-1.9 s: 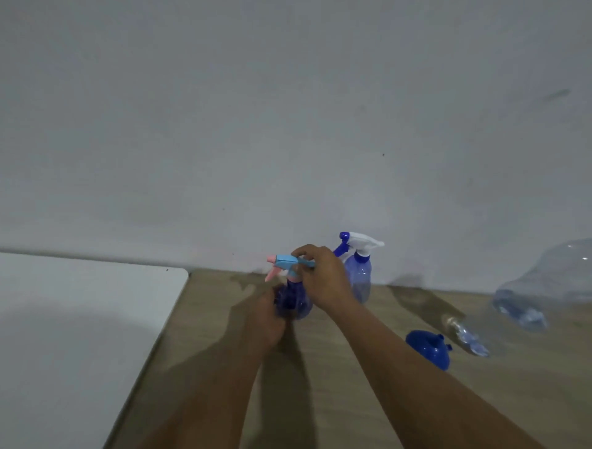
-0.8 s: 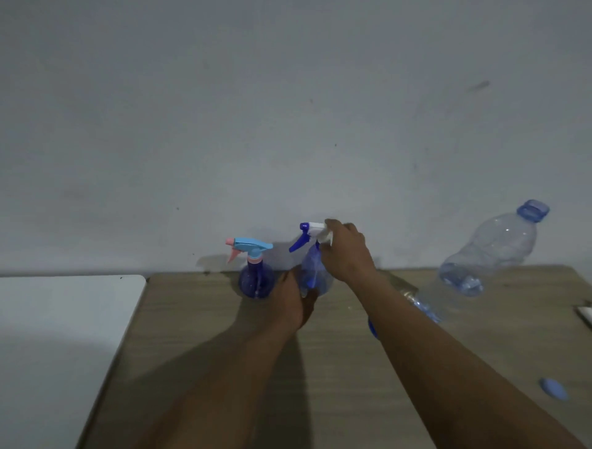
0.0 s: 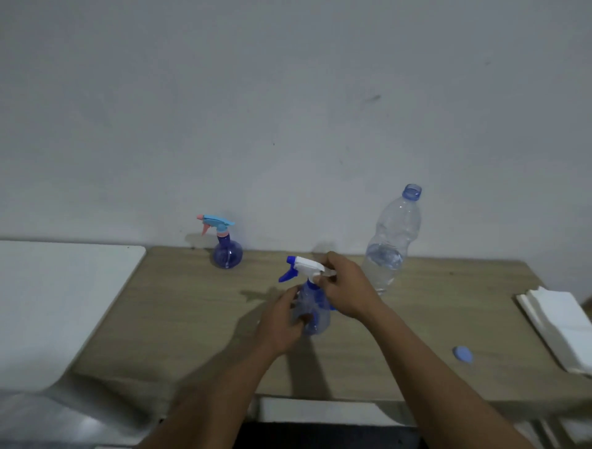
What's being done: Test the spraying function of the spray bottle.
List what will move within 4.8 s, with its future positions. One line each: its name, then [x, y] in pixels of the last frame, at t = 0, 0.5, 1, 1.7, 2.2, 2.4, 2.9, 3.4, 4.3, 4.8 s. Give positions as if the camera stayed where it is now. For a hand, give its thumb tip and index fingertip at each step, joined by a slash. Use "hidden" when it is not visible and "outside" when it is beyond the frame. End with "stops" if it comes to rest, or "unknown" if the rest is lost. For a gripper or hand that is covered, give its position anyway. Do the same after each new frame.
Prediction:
tall translucent blue spray bottle: [313, 309] [330, 341] [329, 334] [326, 338] [328, 339] [325, 335] [321, 335] [323, 332] [325, 336] [329, 329]
white and blue spray nozzle with tube: [308, 267] [331, 304] [338, 301] [344, 304] [344, 305] [347, 305] [346, 304] [349, 301] [349, 306] [368, 282]
left hand: [310, 317]/[308, 291] [334, 346]/[328, 332] [337, 337]/[331, 326] [339, 344]/[325, 321] [332, 343]/[326, 325] [332, 340]/[329, 312] [332, 344]/[328, 317] [334, 337]/[328, 312] [332, 346]/[321, 325] [345, 342]/[325, 318]
right hand: [317, 275]/[319, 273] [327, 320]/[339, 304] [333, 313]/[339, 300] [334, 317]/[332, 303] [327, 317]/[339, 304] [332, 318]/[330, 301] [326, 314]/[336, 303] [330, 315]/[329, 299] [336, 310]/[332, 281] [338, 285]/[342, 258]

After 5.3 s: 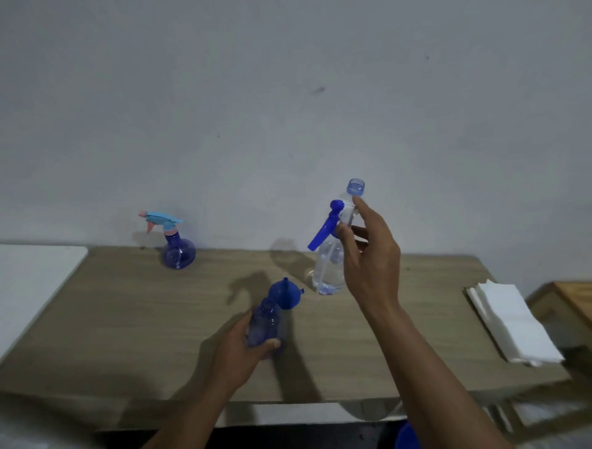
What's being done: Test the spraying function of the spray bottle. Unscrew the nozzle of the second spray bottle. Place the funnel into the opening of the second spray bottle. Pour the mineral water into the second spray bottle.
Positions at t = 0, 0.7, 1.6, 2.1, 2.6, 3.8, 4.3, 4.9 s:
white and blue spray nozzle with tube: [339, 213] [314, 326] stops
blue plastic funnel: [285, 294] [285, 294] [279, 286] [269, 275] [251, 292] [266, 286] [269, 283] [253, 290]
large clear mineral water bottle: [333, 252] [333, 252] [333, 252] [333, 252] [333, 252] [339, 238] [333, 237] [347, 282]
left hand: [279, 348]/[268, 312] [270, 339]/[258, 306] [271, 336]/[255, 303] [271, 338]/[260, 306] [271, 341]/[261, 314] [286, 306]/[236, 266] [284, 298]/[251, 262] [282, 297]/[248, 268]
right hand: [343, 226]/[355, 199] [322, 338]/[325, 312] [276, 300]/[290, 281] [271, 286]/[281, 252] [251, 321]/[268, 264] [321, 232]/[361, 199] [321, 225]/[350, 189] [312, 275]/[288, 220]

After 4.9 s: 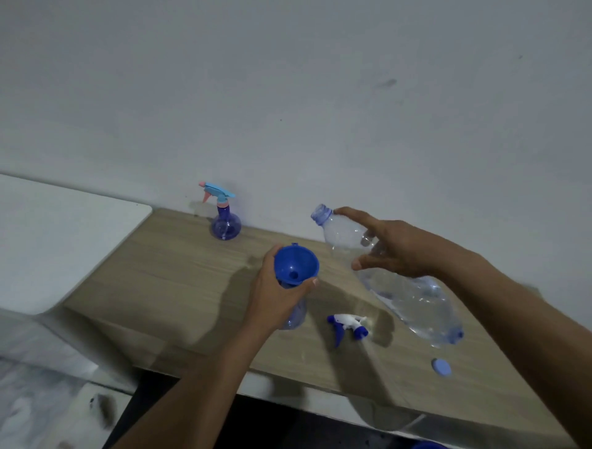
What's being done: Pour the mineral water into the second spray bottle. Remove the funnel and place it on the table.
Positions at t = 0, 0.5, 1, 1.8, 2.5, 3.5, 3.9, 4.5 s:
large clear mineral water bottle: [388, 276] [402, 291] [409, 291] [411, 290] [403, 285] [365, 240] [366, 233] [366, 233]
left hand: [317, 281]/[290, 247] [315, 282]/[293, 248] [316, 283]/[292, 247] [316, 283]/[291, 247] [315, 283]/[293, 248] [316, 282]/[293, 250] [318, 283]/[294, 249] [303, 306]/[286, 285]
right hand: [352, 265]/[338, 207] [357, 281]/[329, 231] [367, 283]/[332, 235] [371, 284]/[333, 238] [363, 280]/[331, 235] [358, 236]/[389, 195] [374, 234]/[413, 188] [282, 288]/[287, 237]

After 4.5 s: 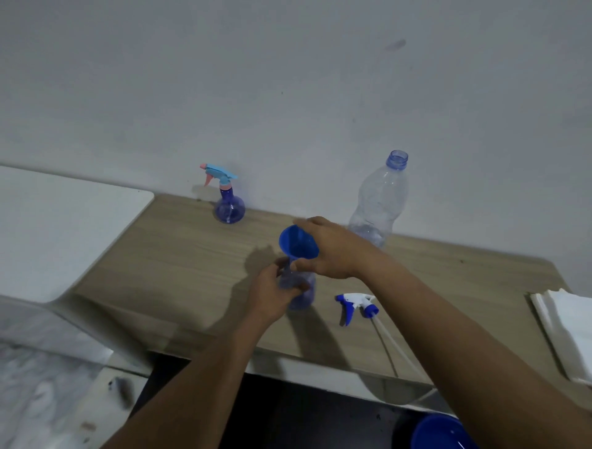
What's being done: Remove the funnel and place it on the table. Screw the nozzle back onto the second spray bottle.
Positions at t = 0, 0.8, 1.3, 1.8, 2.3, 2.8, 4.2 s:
tall translucent blue spray bottle: [300, 289] [299, 287] [296, 281] [282, 273] [277, 273] [283, 275] [300, 286]
white and blue spray nozzle with tube: [356, 300] [356, 300] [356, 300] [356, 300] [356, 300] [348, 317] [324, 162]
blue plastic funnel: [298, 243] [295, 239] [303, 232] [303, 215] [294, 237] [293, 248] [293, 248]
left hand: [312, 286]/[294, 265] [302, 284]/[293, 266] [309, 281]/[297, 259] [294, 279]/[286, 253] [283, 280]/[274, 253] [290, 282]/[281, 255] [310, 289]/[296, 265]
right hand: [291, 267]/[294, 216] [294, 268]/[288, 215] [306, 264]/[301, 222] [297, 241]/[305, 213] [295, 260]/[307, 239] [331, 291]/[323, 269] [321, 177]/[329, 158]

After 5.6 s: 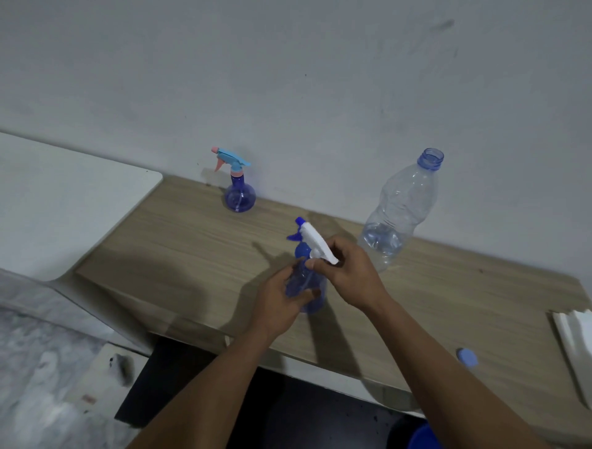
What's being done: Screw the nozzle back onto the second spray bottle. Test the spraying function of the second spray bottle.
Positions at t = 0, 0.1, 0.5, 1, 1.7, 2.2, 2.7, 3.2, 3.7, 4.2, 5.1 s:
tall translucent blue spray bottle: [306, 287] [305, 288] [306, 287] [302, 286] [301, 285] [304, 285] [302, 283] [305, 286] [315, 359] [316, 402] [323, 409]
white and blue spray nozzle with tube: [315, 241] [318, 239] [322, 242] [320, 240] [322, 241] [324, 240] [324, 239] [328, 240] [274, 270] [258, 313] [261, 321]
left hand: [318, 289]/[311, 262] [319, 289]/[311, 265] [312, 290]/[309, 268] [317, 289]/[312, 263] [315, 290]/[312, 261] [318, 292]/[312, 261] [314, 292]/[310, 267] [310, 298]/[307, 273] [200, 278]/[186, 254] [174, 292]/[158, 264] [174, 303]/[159, 277]
right hand: [307, 263]/[318, 260] [302, 264]/[320, 257] [301, 266]/[321, 253] [307, 262]/[312, 255] [307, 262]/[314, 256] [315, 260]/[313, 261] [315, 256]/[312, 259] [308, 253]/[334, 228] [274, 289]/[274, 288] [249, 328]/[263, 327] [247, 326]/[265, 343]

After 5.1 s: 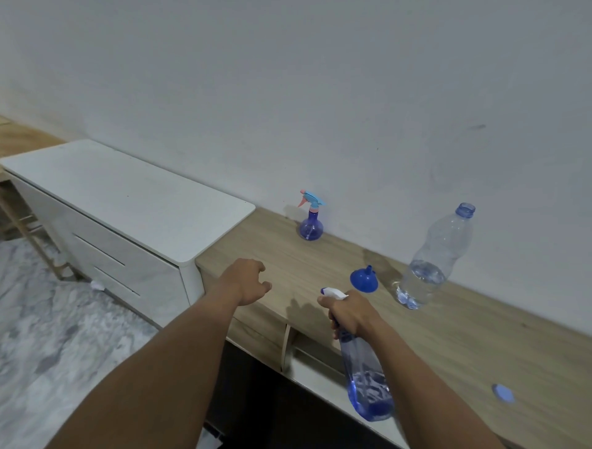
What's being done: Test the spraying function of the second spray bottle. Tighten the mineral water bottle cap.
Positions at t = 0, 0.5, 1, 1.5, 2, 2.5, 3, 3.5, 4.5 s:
tall translucent blue spray bottle: [366, 380] [352, 320] [332, 254] [336, 236] [341, 233] stops
white and blue spray nozzle with tube: [334, 293] [344, 246] [340, 201] [342, 195] [346, 197] stops
small light blue bottle cap: [503, 393] [503, 393] [503, 393] [503, 393] [503, 393] [503, 393] [503, 393] [495, 333] [477, 201]
left hand: [272, 280]/[261, 264] [290, 272]/[283, 256] [328, 268]/[326, 251] [333, 244]/[331, 232] [338, 241]/[335, 227] [336, 241]/[336, 237] [423, 256]/[416, 221] [440, 264]/[430, 236] [435, 269]/[431, 245]
right hand: [321, 300]/[330, 317] [338, 250]/[344, 256] [339, 210]/[337, 208] [346, 206]/[343, 199] [349, 205]/[354, 195] [367, 230]/[376, 217] [436, 311]/[446, 303] [495, 383]/[494, 368] [477, 202]/[476, 197]

